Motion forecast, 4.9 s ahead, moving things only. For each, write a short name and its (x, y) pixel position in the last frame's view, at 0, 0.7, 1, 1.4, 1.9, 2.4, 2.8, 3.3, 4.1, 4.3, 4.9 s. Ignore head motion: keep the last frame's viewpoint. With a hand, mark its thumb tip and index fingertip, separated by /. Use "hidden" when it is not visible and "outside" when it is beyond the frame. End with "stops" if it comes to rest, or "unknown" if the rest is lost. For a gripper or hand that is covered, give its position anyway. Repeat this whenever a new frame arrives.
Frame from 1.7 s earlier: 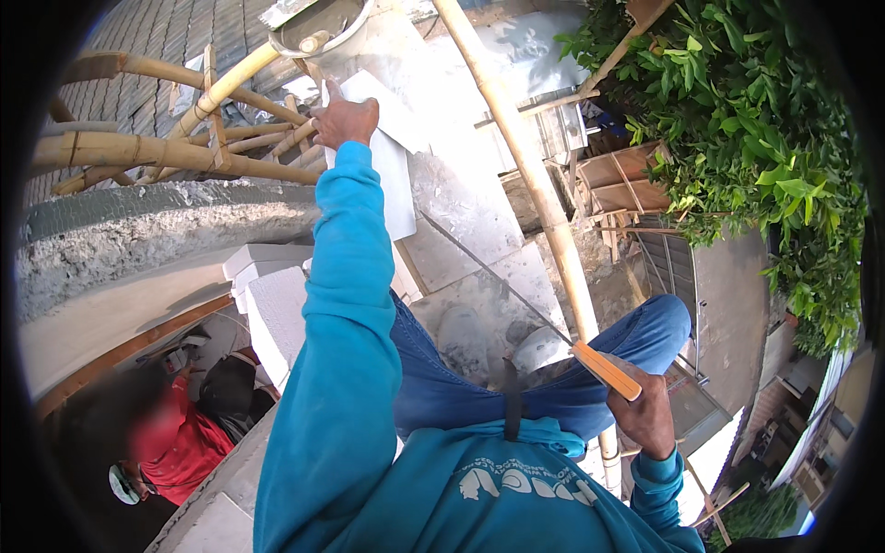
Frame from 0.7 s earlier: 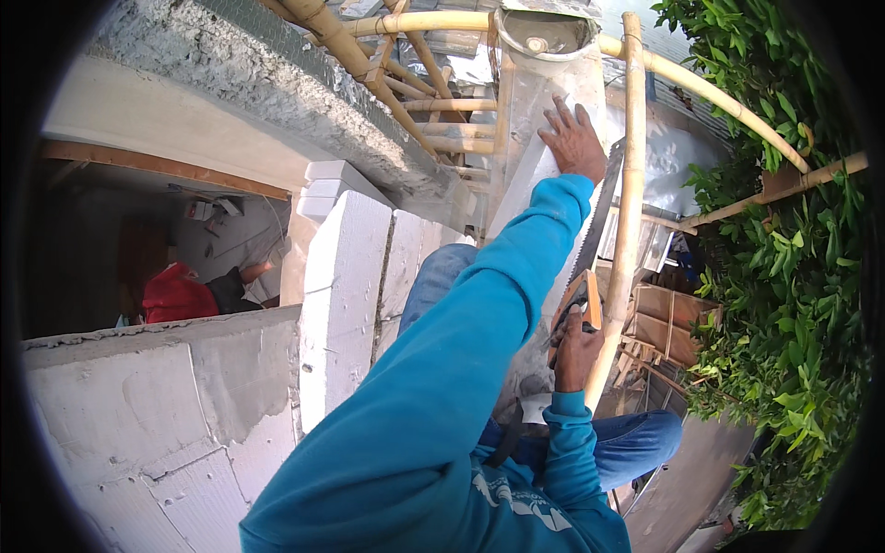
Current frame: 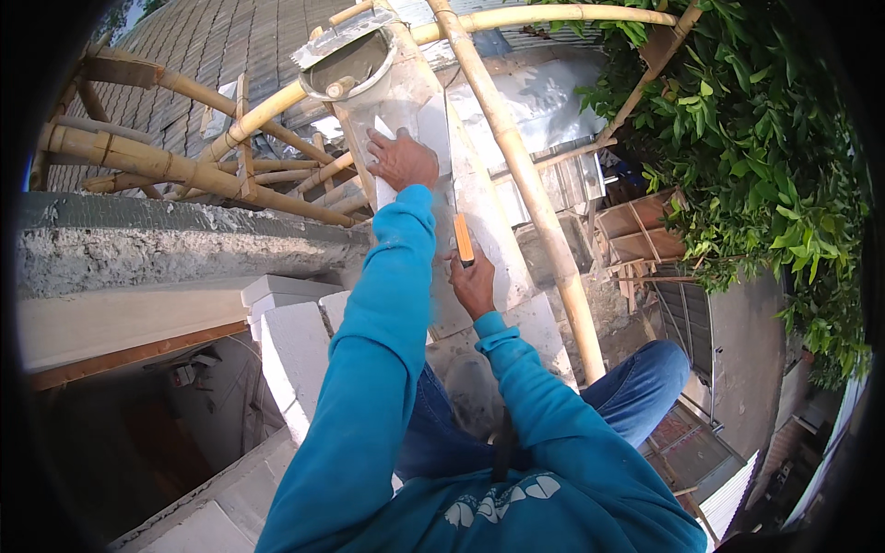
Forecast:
hand saw with orange handle: (456, 194) (459, 198) (466, 195) (470, 196) (462, 191) (466, 201) (475, 192) (460, 150) (469, 197) (467, 187) (502, 193)
large white concrete block: (391, 173) (395, 220) (389, 226) (417, 271) (439, 280) (440, 259) (440, 259) (440, 259) (449, 265) (444, 260) (411, 256)
small white block offcut: (434, 127) (434, 127) (434, 127) (434, 127) (434, 127) (434, 127) (428, 125) (338, 165) hidden hidden hidden
left hand: (414, 147)/(403, 138) (409, 180)/(354, 135) (393, 192)/(338, 149) (419, 241)/(366, 189) (469, 247)/(420, 181) (468, 154)/(433, 151) (461, 155)/(446, 159) (371, 183)/(374, 178) (476, 221)/(413, 188) (472, 229)/(410, 190) (413, 279)/(359, 232)
right hand: (454, 256)/(458, 241) (451, 255)/(467, 234) (459, 255)/(473, 240) (471, 255)/(484, 231) (465, 260)/(477, 233) (471, 260)/(474, 241) (485, 258)/(491, 231) (496, 250)/(498, 241) (478, 258)/(480, 244) (480, 257)/(485, 233) (519, 278)/(532, 244)

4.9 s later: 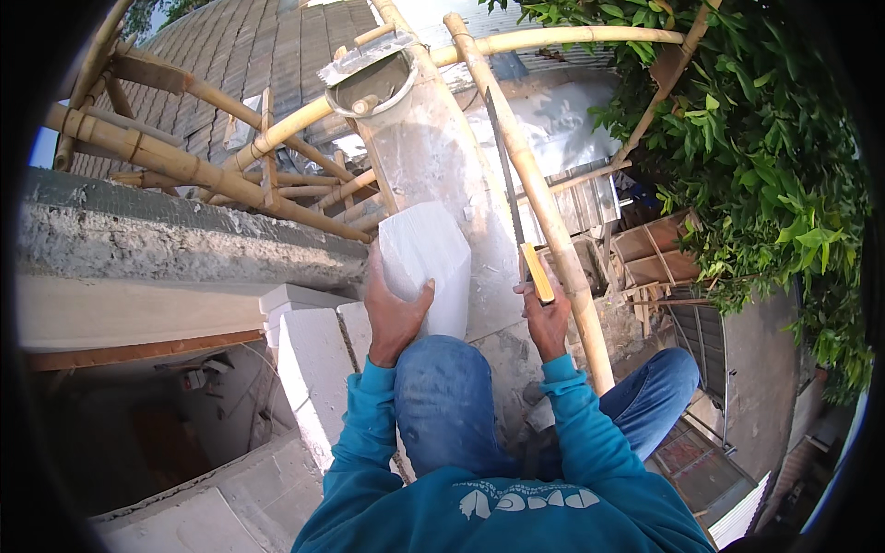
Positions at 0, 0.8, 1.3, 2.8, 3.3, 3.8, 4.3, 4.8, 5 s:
hand saw with orange handle: (514, 207) (504, 239) (503, 228) (458, 244) (445, 220) (448, 242) (434, 198) (435, 226) (428, 189)
large white concrete block: (427, 263) (428, 236) (422, 230) (432, 248) (425, 247) stops
left hand: (428, 284)/(380, 239) (437, 273)/(387, 237) (421, 246)/(398, 231) (434, 264)/(408, 222) (427, 269)/(399, 226) (431, 273)/(402, 229) (428, 274)/(400, 233) (422, 274)/(395, 238) (422, 276)/(395, 240)
right hand: (530, 288)/(542, 256) (516, 332)/(520, 320) (509, 321)/(514, 319) (498, 348)/(499, 316) (503, 345)/(504, 334) (499, 331)/(498, 310) (485, 314)/(484, 285) (476, 314)/(481, 301) (476, 306)/(481, 302)

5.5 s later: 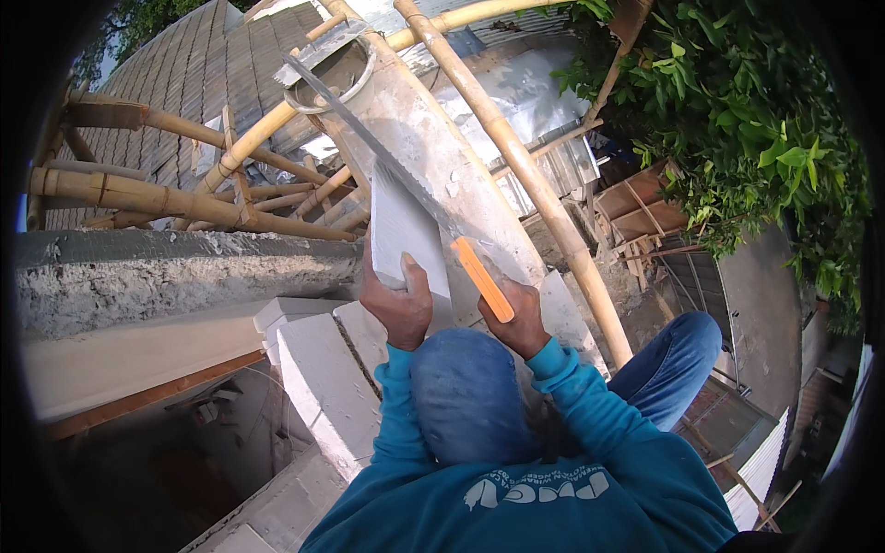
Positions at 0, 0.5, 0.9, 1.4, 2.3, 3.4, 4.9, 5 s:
hand saw with orange handle: (422, 196) (420, 207) (446, 179) (444, 188) (311, 214) stops
large white concrete block: (407, 232) (405, 240) (396, 246) (397, 250) (372, 246) (586, 435) (349, 366) (338, 367)
small flat grey shard: hidden hidden hidden hidden hidden outside (447, 467) (463, 479)
left hand: (408, 261)/(376, 230) (406, 262)/(375, 233) (388, 277)/(364, 254) (392, 284)/(370, 275) (308, 266)/(317, 255) outside/(401, 547) (449, 455)/(452, 462) (473, 469)/(475, 474)
right hand: (471, 288)/(473, 271) (474, 292)/(472, 260) (474, 261)/(481, 251) (485, 283)/(477, 248) (432, 223)/(436, 199) (690, 455)/(678, 364) (330, 354)/(393, 329) (316, 362)/(377, 333)

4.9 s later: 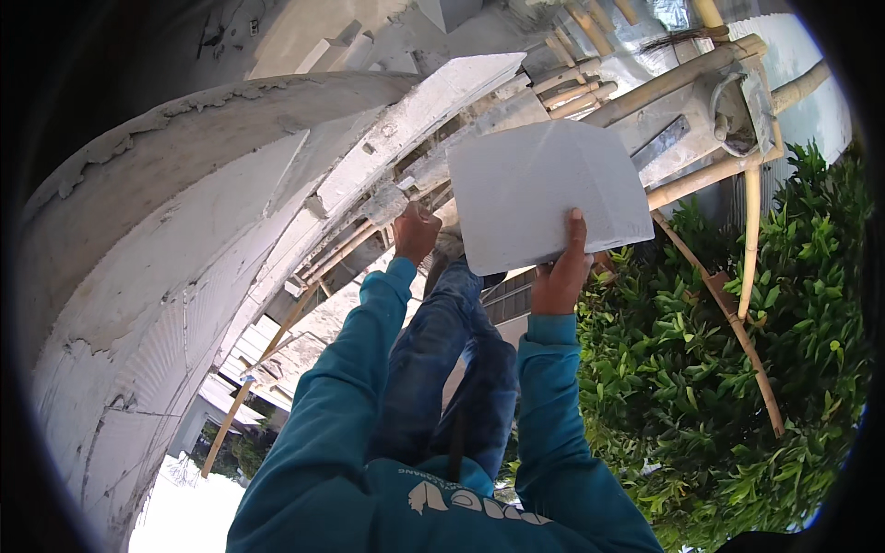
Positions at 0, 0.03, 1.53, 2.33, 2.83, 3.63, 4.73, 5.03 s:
hand saw with orange handle: (657, 144) (657, 144) (657, 144) (657, 144) (657, 144) (640, 165) (650, 127) (650, 127)
large white concrete block: (546, 194) (545, 185) (462, 65) (478, 54) (474, 55) (461, 47) (463, 58) (466, 58)
small flat grey shard: (419, 210) (413, 225) (379, 123) (435, 93) hidden hidden (500, 214) (491, 248)
left hand: (433, 211)/(424, 211) (429, 232)/(421, 232) (392, 129)/(385, 130) (438, 105)/(431, 91) (443, 106)/(410, 52) (428, 93)/(389, 48) (437, 107)/(395, 50) (436, 104)/(401, 66)
right hand: (576, 221)/(572, 221) (567, 205)/(568, 208) (415, 62)/(487, 83) (443, 97)/(444, 88) (559, 198)/(562, 207) (594, 191)/(596, 198) (493, 214)/(502, 202) (491, 246)/(490, 236)

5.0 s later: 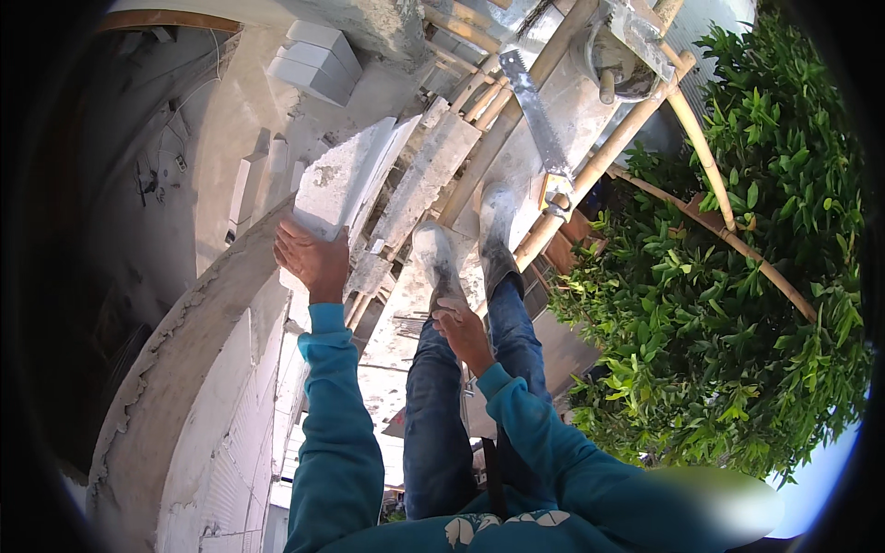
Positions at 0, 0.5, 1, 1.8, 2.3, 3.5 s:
large white concrete block: (340, 177) (335, 192) (320, 204) (322, 192) (326, 182) (321, 181)
small flat grey shard: (442, 315) (468, 309) (452, 307) (438, 292) (425, 281) (456, 242)
left hand: (338, 228)/(293, 217) (337, 237)/(287, 218) (322, 250)/(266, 231) (316, 243)/(263, 226) (315, 234)/(259, 221) (316, 232)/(256, 212)
right hand: (441, 315)/(439, 304) (467, 309)/(463, 302) (450, 308)/(448, 299) (433, 300)/(431, 290) (419, 290)/(418, 281) (448, 252)/(448, 238)

